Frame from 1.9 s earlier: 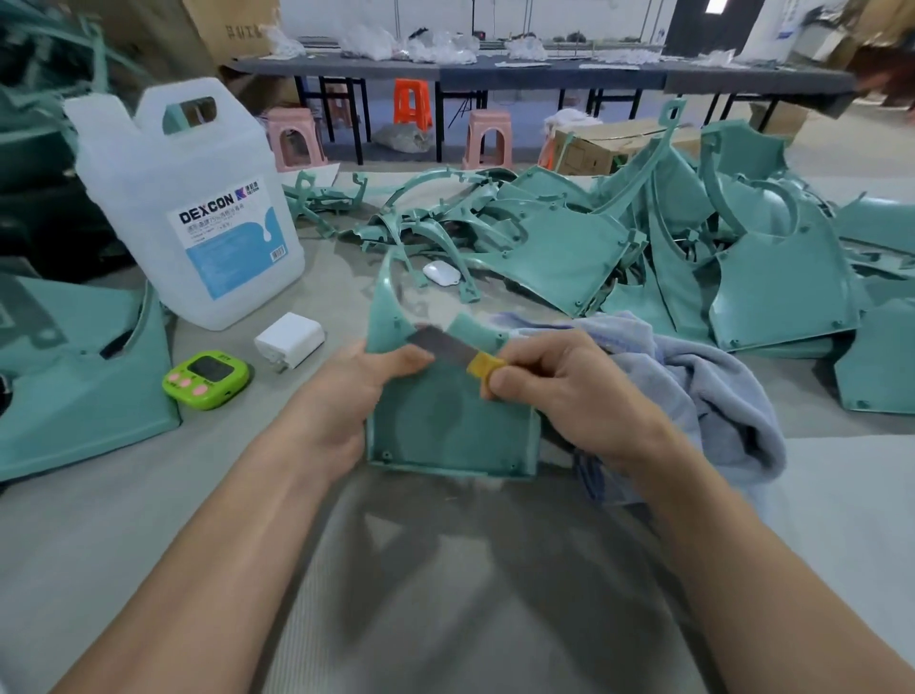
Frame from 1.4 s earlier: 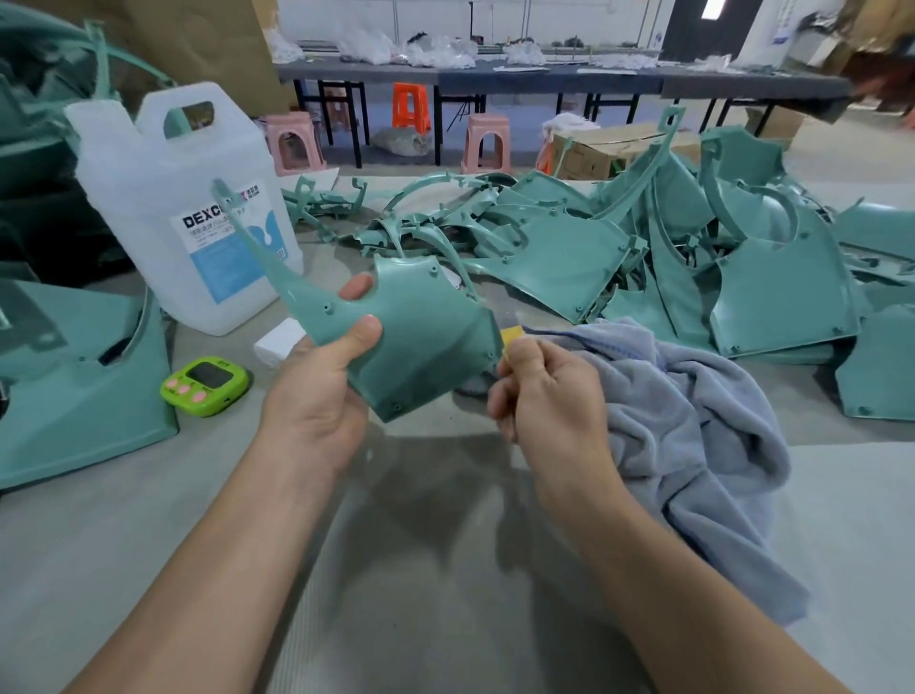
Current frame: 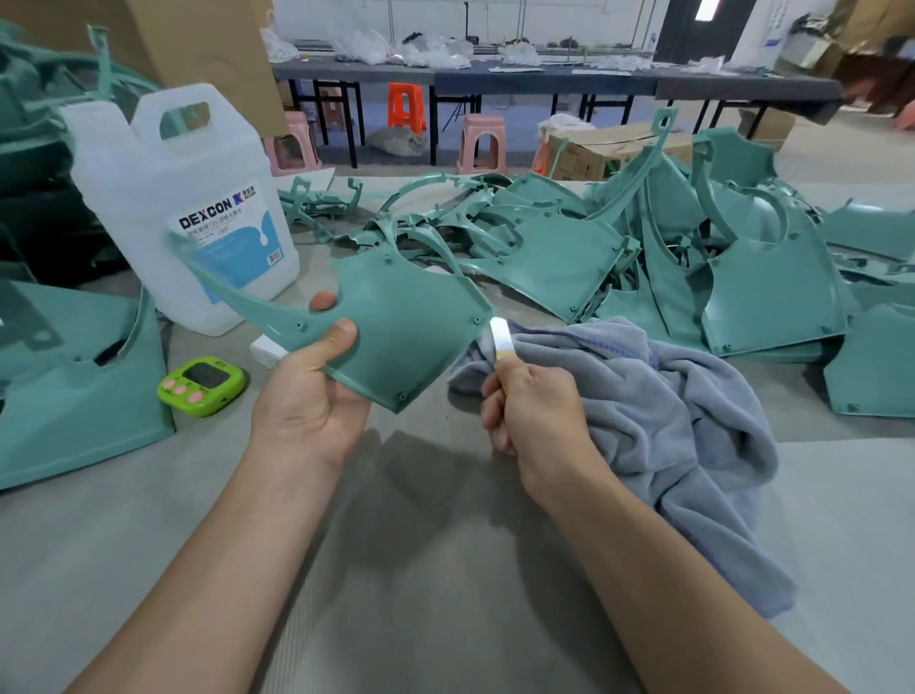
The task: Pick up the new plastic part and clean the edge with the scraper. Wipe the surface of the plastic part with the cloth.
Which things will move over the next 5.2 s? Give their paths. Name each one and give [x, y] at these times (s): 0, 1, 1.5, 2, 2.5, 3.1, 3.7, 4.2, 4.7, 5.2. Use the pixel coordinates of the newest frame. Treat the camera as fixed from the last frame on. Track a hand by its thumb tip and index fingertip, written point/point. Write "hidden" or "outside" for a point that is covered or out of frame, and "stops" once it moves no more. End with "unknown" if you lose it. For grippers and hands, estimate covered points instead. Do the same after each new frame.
green plastic part with a long curved arm: [400, 323] [417, 320] [421, 323] [399, 351] [477, 315] [399, 340] [431, 264] [400, 321] [423, 381] [392, 397]
yellow-handled scraper: [506, 355] [429, 398] [459, 379] [468, 469] stops
gray-blue cloth: [669, 422] [669, 422] [669, 422] [669, 422] [669, 422] [654, 376] [592, 392] [580, 385] [619, 407] [616, 410]
left hand: [363, 327]/[340, 304] [355, 315]/[383, 300] [364, 324]/[383, 313] [351, 305]/[368, 290] [412, 325]/[449, 307] [386, 330]/[395, 308] [377, 318]/[413, 327] [371, 304]/[403, 314] [387, 283]/[475, 302] [382, 306]/[440, 321]
right hand: [505, 353]/[482, 390] [461, 403]/[498, 439] [490, 381]/[503, 422] [531, 334]/[529, 385] [520, 334]/[498, 339] [590, 305]/[579, 312] [406, 373]/[385, 358] [546, 310]/[534, 319] [478, 335]/[462, 342] [451, 372]/[432, 360]

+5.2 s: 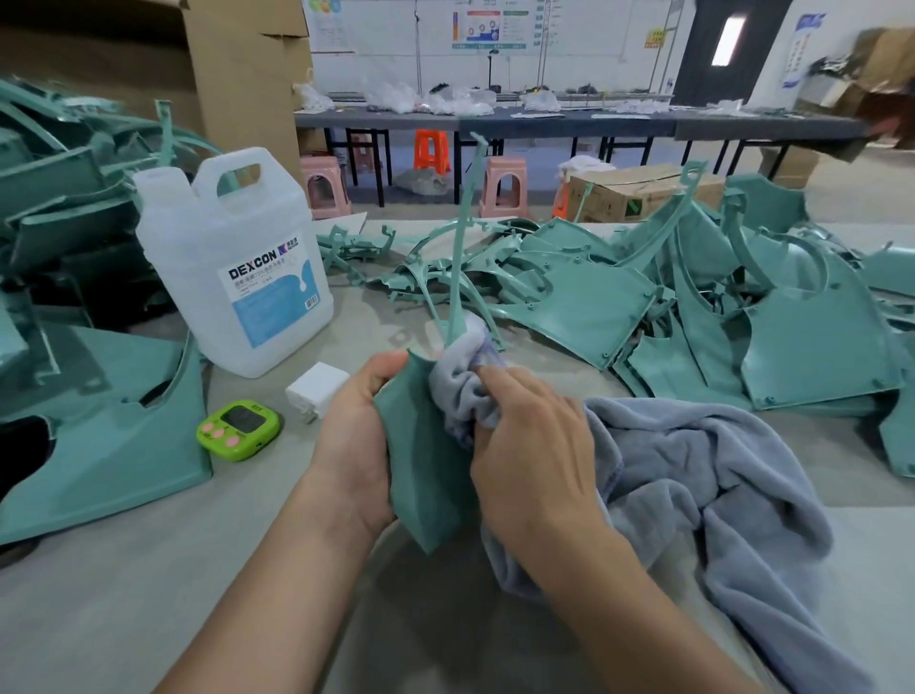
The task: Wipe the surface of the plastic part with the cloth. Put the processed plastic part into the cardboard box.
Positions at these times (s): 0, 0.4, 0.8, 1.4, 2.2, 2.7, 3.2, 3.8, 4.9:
green plastic part with a long curved arm: [427, 451] [452, 470] [449, 460] [432, 455] [565, 413] outside hidden hidden hidden
gray-blue cloth: [665, 479] [694, 479] [684, 470] [633, 506] stops
left hand: [419, 358]/[475, 373] [457, 378]/[472, 406] [432, 372]/[470, 395] [412, 370]/[464, 370] [475, 360]/[495, 332] outside unknown
right hand: [486, 424]/[466, 413] [547, 336]/[557, 375] [520, 380]/[537, 398] [454, 419]/[467, 351] [610, 397]/[576, 362] outside unknown

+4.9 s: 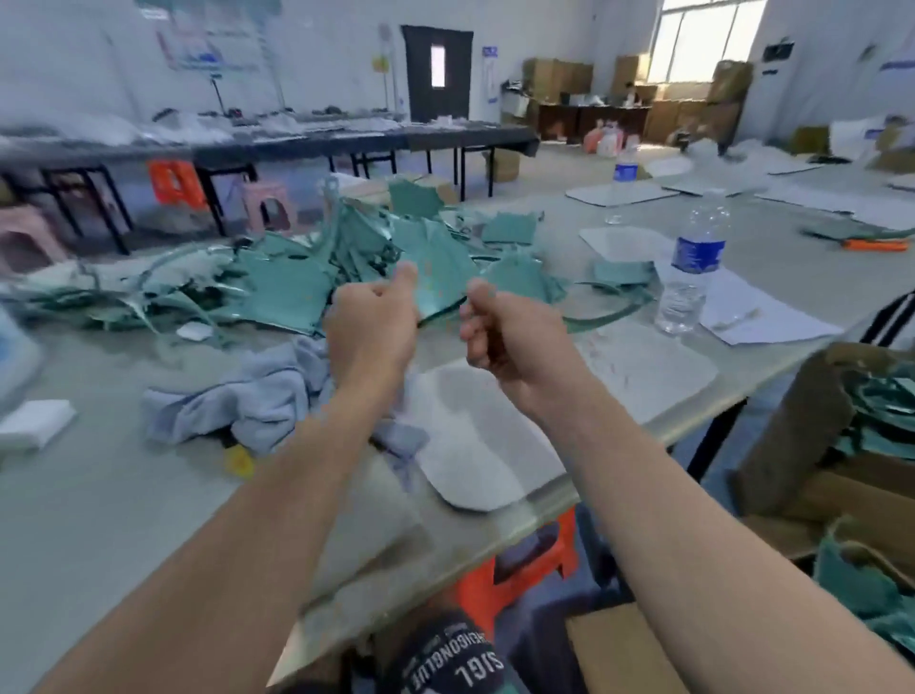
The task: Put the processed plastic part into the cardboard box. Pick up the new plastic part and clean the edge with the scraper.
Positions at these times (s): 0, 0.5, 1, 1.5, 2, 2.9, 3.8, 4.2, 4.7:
yellow-handled scraper: [237, 459] [237, 459] [237, 459] [237, 459] [237, 459] [237, 459] [226, 452] [255, 361] [197, 364]
gray-blue cloth: [265, 401] [265, 401] [265, 401] [265, 401] [265, 401] [246, 371] [230, 330] stops
green plastic part with a long curved arm: hidden hidden [323, 272] [328, 263] [338, 295] [86, 364] [59, 353] [111, 394] [141, 389]
left hand: [402, 264]/[413, 315] [148, 353]/[157, 343] [126, 384]/[139, 368] [175, 384]/[172, 363] [189, 369]/[192, 355] [49, 365]/[64, 360] [23, 362]/[21, 338] [98, 418]/[100, 377] [95, 402]/[122, 369]
right hand: [463, 299]/[463, 317] [318, 287]/[322, 280] [325, 233]/[315, 226] [368, 188]/[359, 188] [449, 267]/[465, 264] [283, 334]/[287, 360] [220, 450]/[254, 442] [262, 378]/[275, 380] [203, 379]/[207, 387]

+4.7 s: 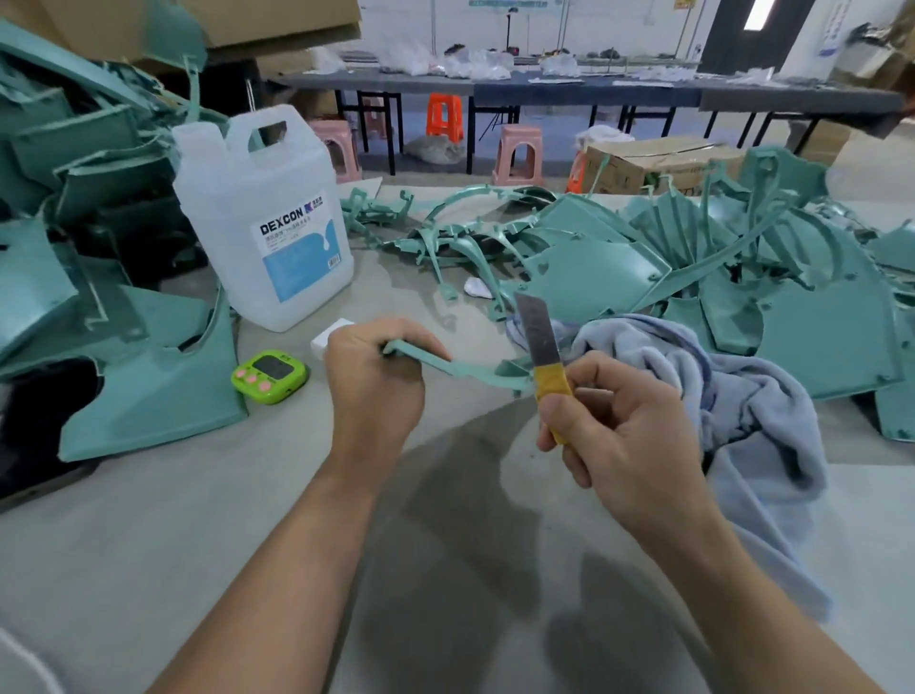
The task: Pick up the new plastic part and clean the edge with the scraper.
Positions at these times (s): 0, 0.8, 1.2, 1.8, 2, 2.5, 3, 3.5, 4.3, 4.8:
yellow-handled scraper: [549, 375] [546, 395] [551, 376] [568, 370] [547, 372] [606, 351] [604, 346] [528, 397] [543, 399] [544, 400]
green plastic part with a long curved arm: [457, 366] [477, 353] [482, 351] [484, 336] [486, 351] [479, 341] [400, 324] [427, 380] [442, 388] [437, 390]
left hand: [408, 362]/[453, 341] [440, 390]/[466, 351] [449, 384]/[469, 346] [440, 365]/[457, 334] [455, 366]/[482, 342] [453, 354]/[472, 328] [373, 357]/[390, 291] [407, 389]/[424, 372] [408, 383]/[430, 374] [417, 381]/[422, 378]
right hand: [544, 394]/[552, 412] [544, 409]/[558, 427] [546, 391]/[564, 412] [565, 381]/[577, 403] [546, 389]/[564, 408] [605, 361]/[616, 389] [601, 358]/[606, 381] [536, 411]/[556, 432] [552, 408]/[561, 423] [553, 409]/[555, 421]

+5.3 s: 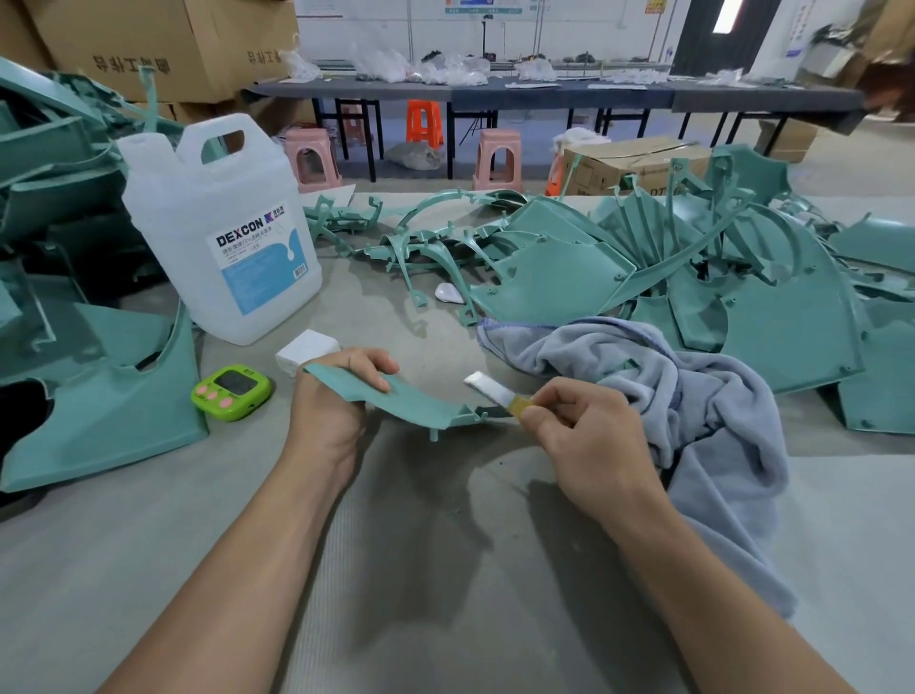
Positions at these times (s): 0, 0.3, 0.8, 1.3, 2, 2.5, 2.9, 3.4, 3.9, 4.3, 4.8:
yellow-handled scraper: [516, 405] [506, 413] [531, 406] [577, 390] [569, 391] [596, 352] [586, 355] [614, 355] [597, 346] [540, 367] [635, 343]
green plastic part with a long curved arm: [403, 401] [410, 391] [409, 389] [402, 391] [364, 393] [333, 335] [396, 361] [415, 353] [450, 355] [440, 346] [429, 332]
left hand: [381, 395]/[387, 387] [376, 408]/[393, 379] [375, 410]/[373, 381] [363, 406]/[371, 372] [323, 391]/[336, 358] [316, 392]/[314, 353] [358, 395]/[376, 351] [378, 358]/[390, 345] [506, 441]/[504, 348] [441, 390]/[468, 336] [411, 381]/[433, 326]
right hand: [523, 408]/[527, 423] [511, 410]/[524, 431] [535, 404]/[546, 423] [585, 387]/[594, 408] [578, 386]/[585, 404] [595, 366]/[589, 383] [583, 365]/[554, 352] [601, 349]/[587, 346] [595, 360]/[573, 355] [549, 380]/[542, 389] [636, 352]/[617, 377]

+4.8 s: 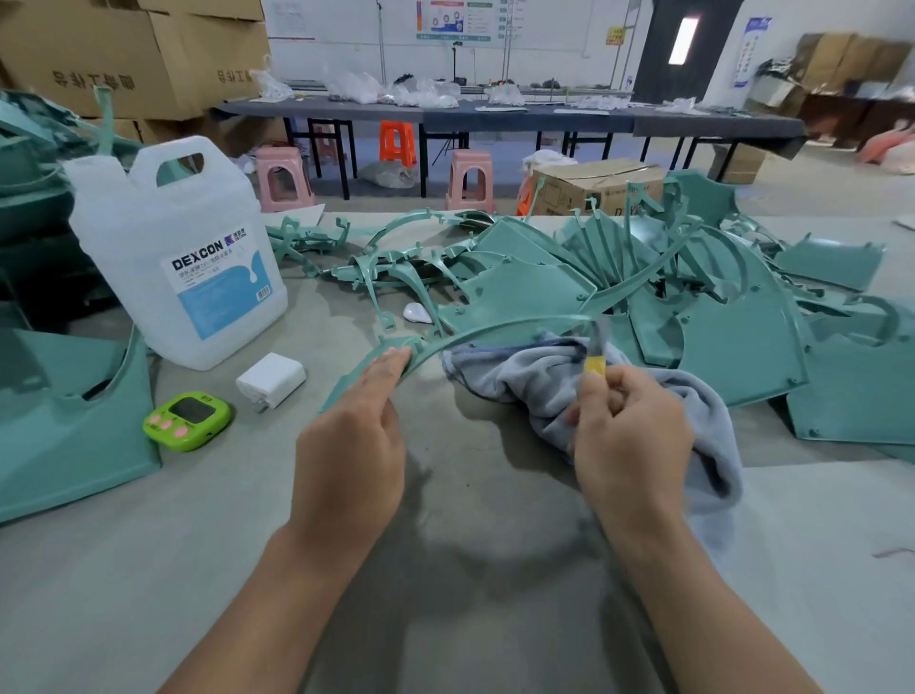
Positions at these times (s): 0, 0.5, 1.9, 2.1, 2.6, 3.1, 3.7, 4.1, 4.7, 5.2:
yellow-handled scraper: [595, 362] [621, 352] [397, 357] [510, 360] [507, 341] [550, 329] [554, 357] [557, 345] [511, 354] [510, 368]
green plastic part with a long curved arm: [393, 355] [408, 365] [390, 388] [401, 383] [404, 359] [390, 361] [392, 373] [370, 370] [269, 283] [450, 410]
left hand: [375, 405]/[397, 349] [394, 408]/[423, 361] [379, 371]/[379, 387] [369, 367]/[381, 370] [381, 368]/[387, 358] [347, 350]/[359, 343] [353, 382]/[346, 364] [334, 365]/[325, 361] [255, 334]/[251, 300] [417, 394]/[359, 338]
right hand: [596, 370]/[579, 396] [615, 368]/[596, 377] [409, 364]/[411, 399] [524, 360]/[517, 393] [518, 343]/[509, 367] [562, 337]/[550, 361] [556, 360]/[558, 391] [557, 346]/[548, 364] [515, 363]/[497, 378] [505, 376]/[490, 387]

